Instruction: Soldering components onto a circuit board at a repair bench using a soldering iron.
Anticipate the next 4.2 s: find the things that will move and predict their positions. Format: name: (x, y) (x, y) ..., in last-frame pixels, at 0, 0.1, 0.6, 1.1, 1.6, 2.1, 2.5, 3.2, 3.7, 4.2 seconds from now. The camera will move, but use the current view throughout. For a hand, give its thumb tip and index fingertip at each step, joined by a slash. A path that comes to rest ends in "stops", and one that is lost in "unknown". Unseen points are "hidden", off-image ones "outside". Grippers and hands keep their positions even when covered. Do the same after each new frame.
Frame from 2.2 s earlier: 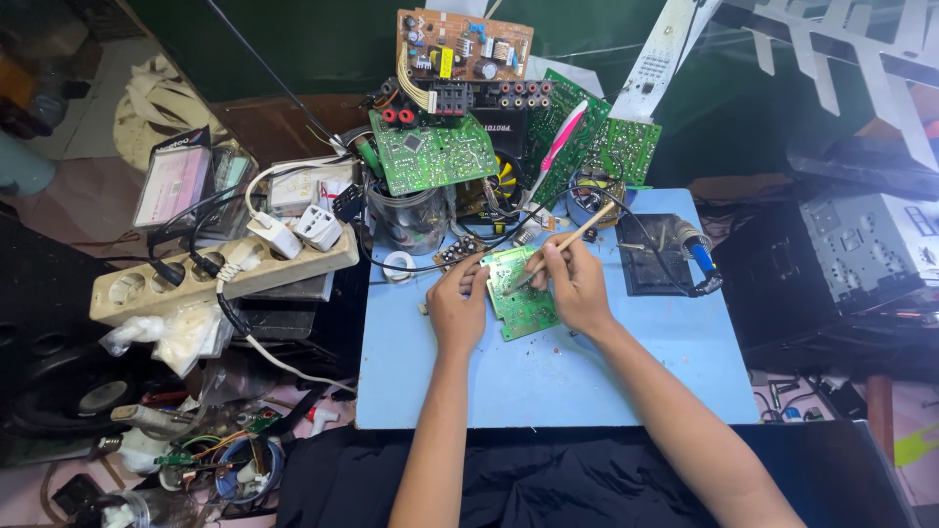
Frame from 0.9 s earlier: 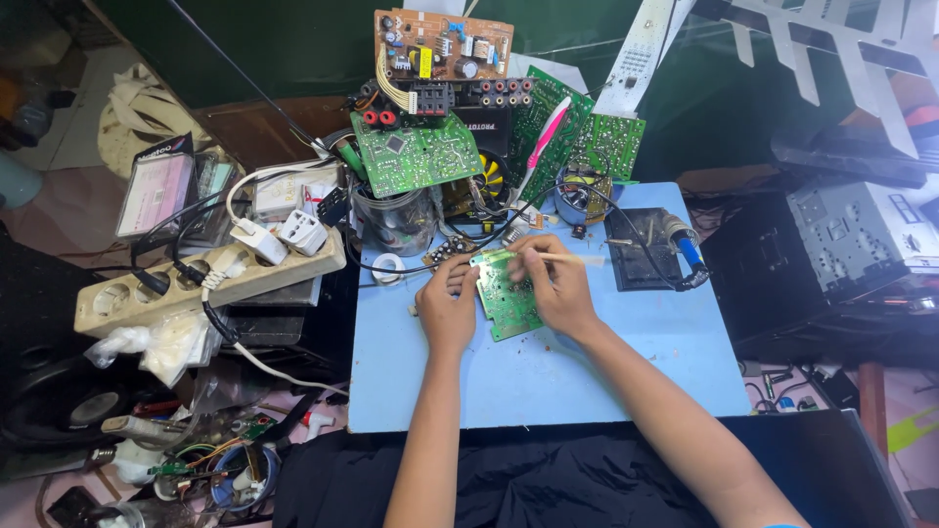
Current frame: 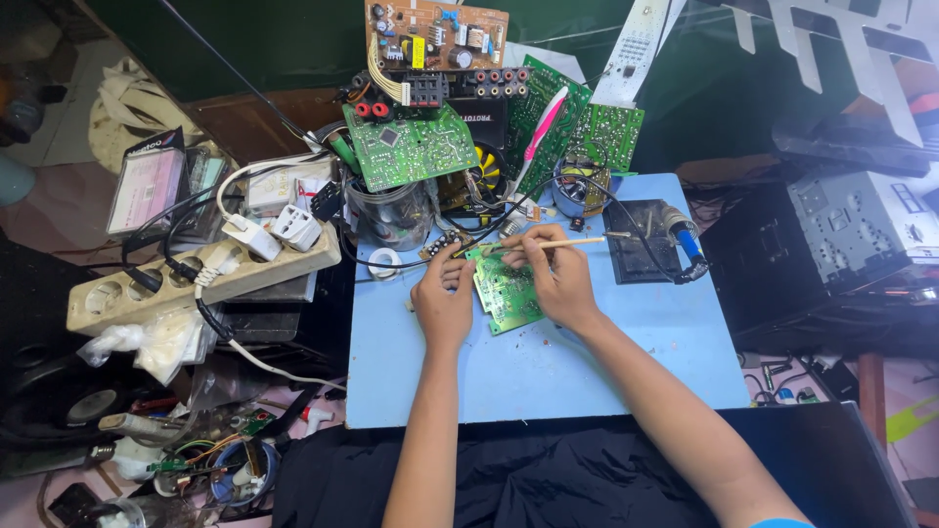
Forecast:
small green circuit board: (506, 287) (507, 287) (507, 285) (509, 286) (507, 286) (509, 282) (499, 274) (493, 272) (502, 278) (502, 278)
wooden-handled brush: (549, 245) (546, 246) (549, 243) (551, 248) (558, 277) (565, 270) (574, 261) (546, 274) stops
left hand: (469, 261)/(460, 246) (469, 264)/(460, 247) (471, 262)/(462, 248) (470, 263)/(463, 251) (472, 264)/(465, 254) (490, 272)/(470, 250) (484, 268)/(457, 247) (474, 267)/(444, 243) (474, 264)/(458, 252) (466, 263)/(460, 251)
right hand: (526, 238)/(521, 243) (526, 238)/(520, 243) (532, 241)/(524, 236) (529, 245)/(524, 245) (519, 255)/(512, 258) (535, 229)/(522, 242) (545, 226)/(543, 237) (509, 254)/(517, 249) (514, 249)/(524, 256) (512, 250)/(525, 258)

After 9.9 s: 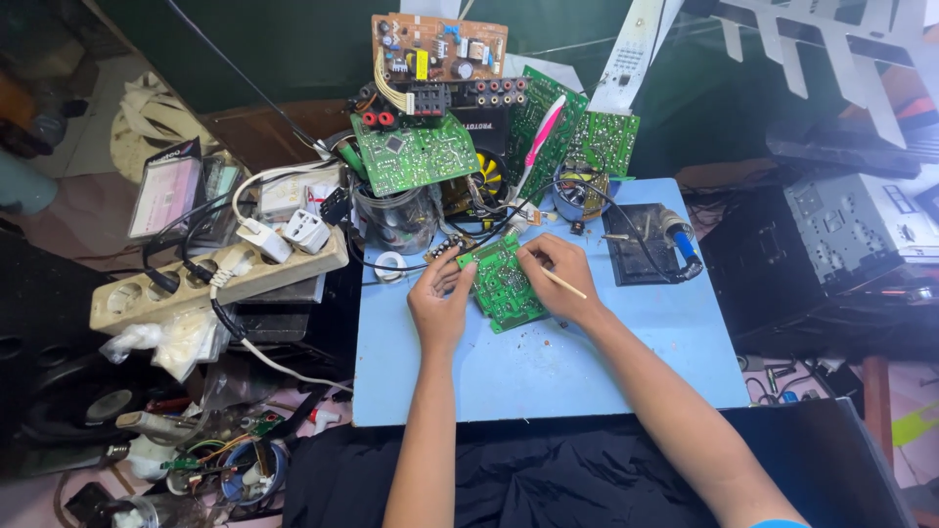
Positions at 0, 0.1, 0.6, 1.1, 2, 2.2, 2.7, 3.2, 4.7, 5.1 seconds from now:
wooden-handled brush: (552, 274) (551, 277) (553, 283) (560, 257) (575, 234) (574, 238) (559, 257) (549, 264) (540, 253) (555, 245)
right hand: (519, 249)/(521, 261) (514, 252)/(522, 262) (511, 254)/(513, 264) (543, 228)/(547, 224) (547, 229)/(534, 248) (544, 231)/(532, 245) (523, 247)/(518, 248) (517, 259)/(508, 255) (517, 261)/(512, 254) (525, 245)/(524, 243)

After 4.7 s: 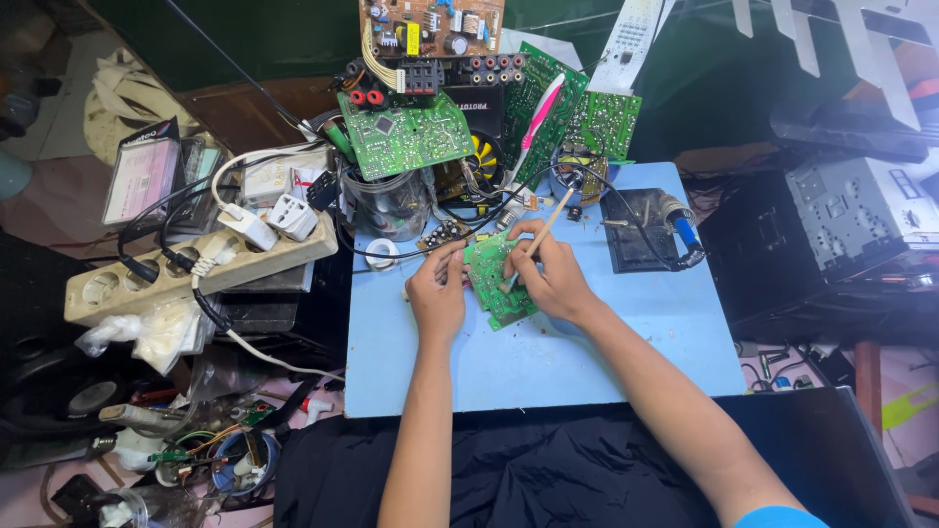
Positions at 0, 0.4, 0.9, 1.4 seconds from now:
wooden-handled brush: (538, 239) (554, 231) (564, 221) (561, 225)
right hand: (514, 248)/(509, 241) (523, 231)/(522, 229) (534, 227)/(532, 225) (536, 241)/(532, 240)

